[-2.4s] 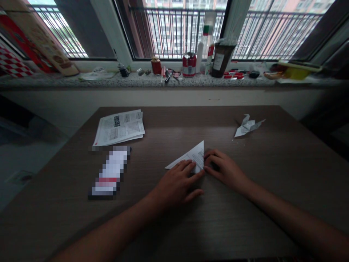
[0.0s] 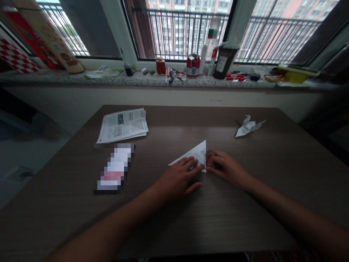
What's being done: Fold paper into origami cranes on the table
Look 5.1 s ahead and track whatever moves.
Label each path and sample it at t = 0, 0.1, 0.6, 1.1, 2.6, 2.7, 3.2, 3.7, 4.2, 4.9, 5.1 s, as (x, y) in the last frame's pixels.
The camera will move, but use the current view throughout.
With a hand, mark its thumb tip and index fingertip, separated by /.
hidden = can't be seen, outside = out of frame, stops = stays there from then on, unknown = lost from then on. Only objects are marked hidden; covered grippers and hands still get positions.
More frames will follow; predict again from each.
folded printed paper sheet: (195, 158) (195, 158) (195, 158) (195, 158) (195, 158) (194, 158) (190, 153) (188, 149) (191, 154) (193, 157) (194, 158)
left hand: (201, 186)/(205, 168) (202, 186)/(205, 169) (202, 187)/(206, 169) (202, 187)/(206, 169) (202, 187)/(208, 172) (202, 188)/(207, 172) (198, 179)/(202, 164) (192, 167)/(190, 154) (194, 174)/(196, 159) (191, 178)/(199, 167) (191, 178)/(199, 166)
right hand: (208, 168)/(208, 168) (208, 161)/(210, 162) (206, 141)/(207, 142) (206, 140)/(203, 137) (205, 153)/(198, 140) (206, 157)/(198, 144) (209, 163)/(201, 150) (206, 180)/(194, 166) (209, 165)/(201, 155) (208, 168)/(200, 160) (208, 167)/(200, 160)

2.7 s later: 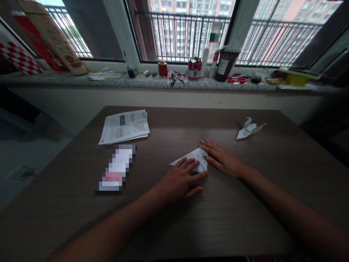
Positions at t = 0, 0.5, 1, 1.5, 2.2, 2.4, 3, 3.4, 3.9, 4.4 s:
folded printed paper sheet: (195, 159) (191, 155) (189, 151) (192, 156) (194, 159) (195, 159) (196, 160) (197, 157) (196, 153) (197, 153)
left hand: (203, 190)/(208, 174) (199, 181)/(203, 165) (193, 169)/(191, 155) (195, 176)/(197, 161) (192, 179)/(200, 168) (192, 179)/(200, 168) (194, 172)/(197, 165) (191, 164)/(194, 162) (191, 160)/(195, 158) (190, 159)/(194, 157)
right hand: (207, 159)/(199, 146) (210, 165)/(202, 152) (207, 182)/(195, 167) (210, 167)/(202, 157) (209, 170)/(201, 162) (209, 168)/(201, 162) (210, 166)/(205, 165) (209, 170)/(202, 165) (205, 172)/(198, 161) (206, 167)/(199, 153)

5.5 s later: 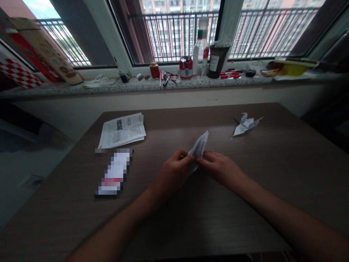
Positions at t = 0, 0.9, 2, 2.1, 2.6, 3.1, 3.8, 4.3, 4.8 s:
folded printed paper sheet: (195, 155) (193, 159) (192, 162) (191, 162) (193, 163) (195, 165) (196, 166) stops
left hand: (188, 163)/(194, 162) (187, 164)/(193, 163) (182, 163)/(188, 161) (181, 163)/(189, 160) (182, 158)/(188, 154) (182, 160)/(189, 157) (182, 169)/(192, 162) (190, 173)/(194, 161) (191, 172)/(194, 161)
right hand: (202, 165)/(196, 163) (201, 164)/(194, 159) (205, 162)/(198, 161) (205, 162)/(198, 161) (207, 160)/(200, 159) (208, 162)/(201, 159) (213, 163)/(202, 162) (207, 167)/(202, 166) (202, 165)/(198, 154)

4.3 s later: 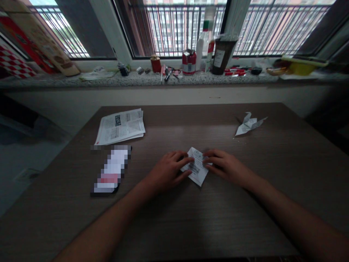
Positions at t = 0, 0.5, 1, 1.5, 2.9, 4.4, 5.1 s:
folded printed paper sheet: (196, 166) (197, 167) (196, 170) (200, 178) (201, 183) (195, 181) (195, 172)
left hand: (190, 172)/(195, 160) (191, 171)/(195, 160) (187, 162)/(187, 157) (194, 163)/(194, 161) (196, 165)/(198, 163) (192, 159)/(191, 162) (186, 158)/(188, 150)
right hand: (208, 167)/(203, 166) (202, 164)/(199, 154) (202, 168)/(200, 159) (203, 159)/(201, 156) (203, 158)/(204, 163) (200, 164)/(201, 172) (206, 159)/(205, 164)

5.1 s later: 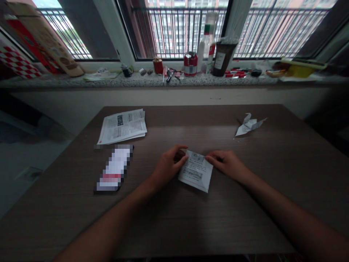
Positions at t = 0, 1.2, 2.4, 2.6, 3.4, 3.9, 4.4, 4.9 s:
folded printed paper sheet: (196, 171) (198, 158) (201, 164) stops
left hand: (187, 158)/(189, 150) (191, 171)/(192, 155) (197, 194)/(208, 180) (198, 195)/(208, 180) (198, 196)/(208, 182) (198, 197)/(209, 182) (199, 197)/(209, 182) (198, 187)/(202, 171)
right hand: (206, 158)/(205, 163) (200, 166)/(193, 151) (201, 164)/(194, 149) (201, 164)/(194, 149) (202, 162)/(198, 144) (207, 161)/(202, 144) (206, 161)/(201, 144) (208, 161)/(201, 147)

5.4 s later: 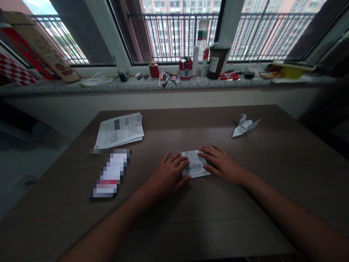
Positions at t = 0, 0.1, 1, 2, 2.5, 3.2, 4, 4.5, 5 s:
folded printed paper sheet: (194, 164) (194, 164) (191, 159) (187, 163) (190, 164) (193, 164) (197, 166) stops
left hand: (189, 178)/(191, 165) (189, 179)/(192, 164) (190, 176)/(193, 162) (192, 180)/(189, 165) (191, 179)/(192, 165) (194, 183)/(197, 165) (196, 199)/(204, 185) (196, 202)/(205, 188) (195, 203)/(206, 186)
right hand: (204, 168)/(196, 155) (204, 168)/(196, 155) (203, 174)/(195, 163) (206, 167)/(197, 162) (205, 167)/(198, 162) (206, 165)/(201, 164) (204, 159)/(204, 159) (202, 157)/(203, 159) (201, 157)/(203, 158)

